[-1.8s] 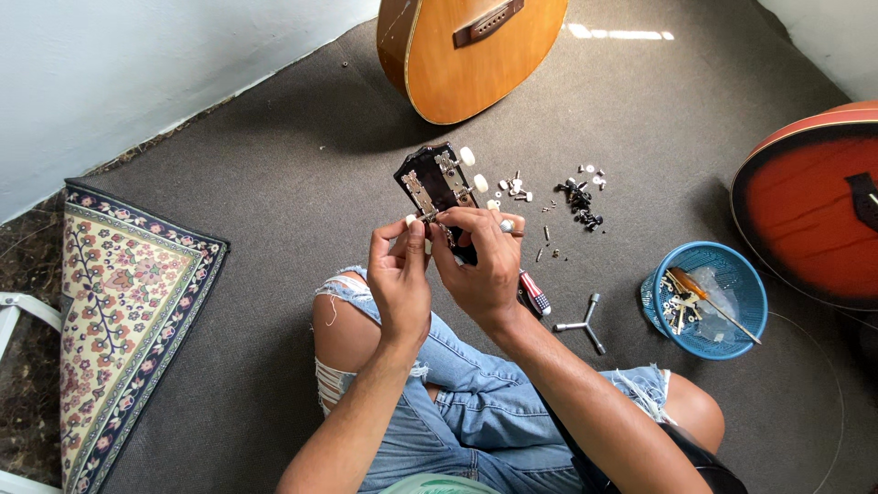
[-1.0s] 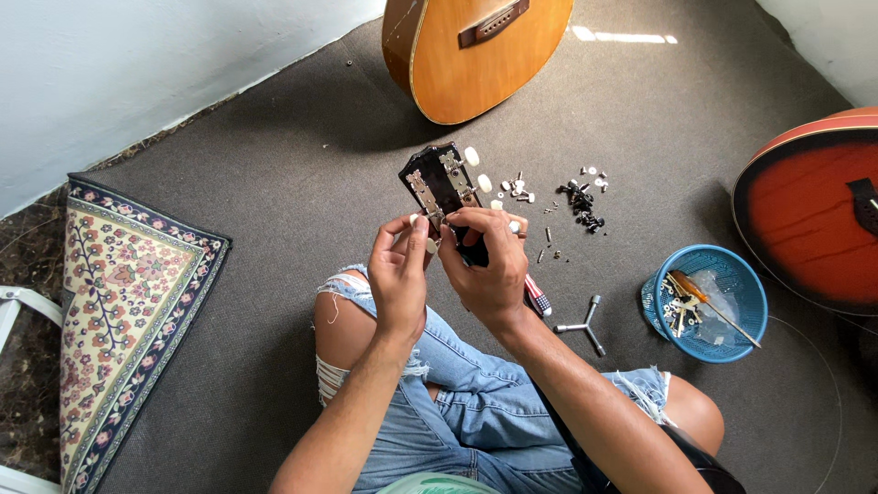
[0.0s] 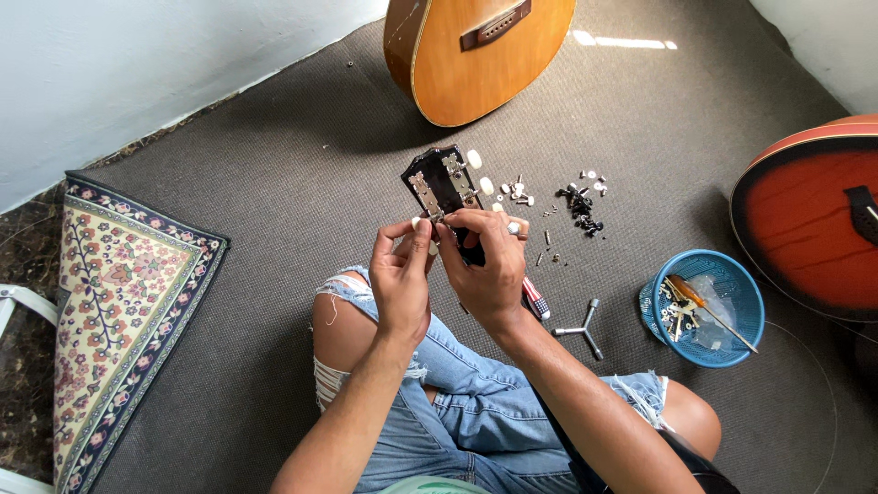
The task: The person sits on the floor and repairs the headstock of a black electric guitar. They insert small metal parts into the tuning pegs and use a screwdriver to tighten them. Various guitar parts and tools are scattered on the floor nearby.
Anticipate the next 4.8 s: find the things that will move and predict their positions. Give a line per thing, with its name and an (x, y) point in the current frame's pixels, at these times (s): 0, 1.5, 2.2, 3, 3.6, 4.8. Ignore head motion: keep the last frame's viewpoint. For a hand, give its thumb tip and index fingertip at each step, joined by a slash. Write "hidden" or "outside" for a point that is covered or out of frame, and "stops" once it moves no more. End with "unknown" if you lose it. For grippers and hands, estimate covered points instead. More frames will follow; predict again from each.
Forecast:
black guitar: (440, 182) (401, 230) (431, 215) (470, 259) (468, 251) (470, 247)
tuning peg with white knob: (417, 221) (376, 253) (403, 239) (445, 265) stops
left hand: (424, 227)/(419, 224) (383, 259)/(376, 258) (411, 243)/(402, 246) (451, 266)/(446, 269) stops
right hand: (438, 224)/(447, 219) (497, 278)/(495, 267) (539, 394)/(559, 408) (526, 370)/(531, 342) (467, 265)/(463, 250) (471, 258)/(468, 248)

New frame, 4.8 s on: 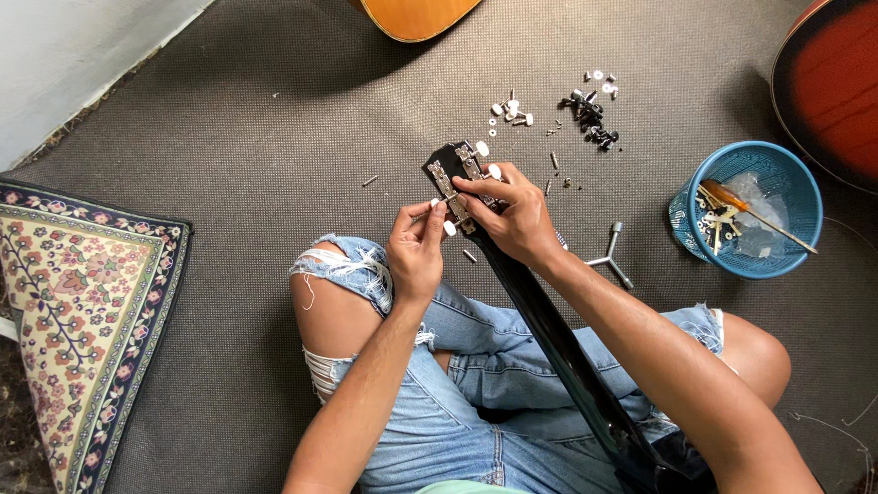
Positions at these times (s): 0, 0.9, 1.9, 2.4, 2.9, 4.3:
black guitar: (460, 182) (460, 184) (457, 183) (455, 186) (452, 194) (448, 198)
tuning peg with white knob: (435, 203) (436, 202) (437, 202) (434, 209) (426, 216) (425, 218)
left hand: (439, 210)/(437, 207) (437, 205)/(443, 205) (440, 205)/(443, 209) (427, 179)/(435, 197) (420, 163)/(431, 190) (416, 167)/(427, 195)
right hand: (462, 197)/(457, 184) (462, 198)/(457, 183) (462, 199)/(455, 187) (462, 201)/(453, 185) (454, 203)/(443, 199) (474, 209)/(469, 192)

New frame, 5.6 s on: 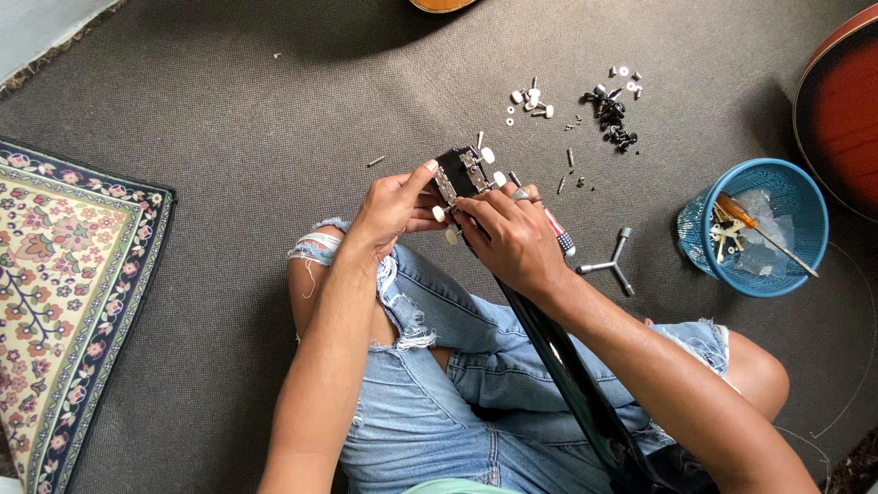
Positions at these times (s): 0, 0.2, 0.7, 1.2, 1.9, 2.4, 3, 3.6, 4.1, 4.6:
left hand: (436, 159)/(442, 192) (437, 158)/(442, 192) (439, 157)/(442, 192) (441, 160)/(447, 191) (451, 169)/(451, 189) stops
right hand: (461, 214)/(459, 208) (462, 218)/(463, 217) (462, 218)/(462, 210) (457, 246)/(459, 218) (534, 181)/(531, 152) (603, 176)/(598, 170) (566, 154)/(572, 154) (475, 214)/(473, 208) (469, 210)/(463, 206) (467, 214)/(464, 209)

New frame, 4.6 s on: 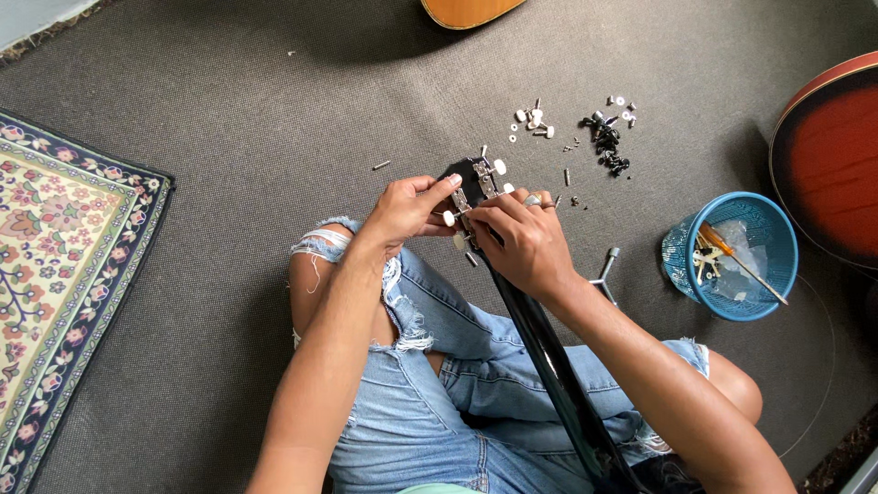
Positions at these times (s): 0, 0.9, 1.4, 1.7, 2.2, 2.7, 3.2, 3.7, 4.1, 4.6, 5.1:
black guitar: (472, 192) (473, 192) (472, 193) (473, 192) (472, 192) (480, 206) stops
American flag pattern screwdriver: hidden hidden hidden hidden hidden hidden (546, 233) (596, 206) (527, 236) stops
right hand: (473, 222)/(471, 217) (473, 223)/(473, 217) (473, 222)/(470, 216) (474, 225)/(472, 217) (472, 223)/(470, 215) (530, 195)/(524, 187) (550, 256)/(562, 240) (584, 220)/(618, 183) (523, 252)/(534, 226) (518, 253)/(529, 229) (515, 252)/(527, 227)

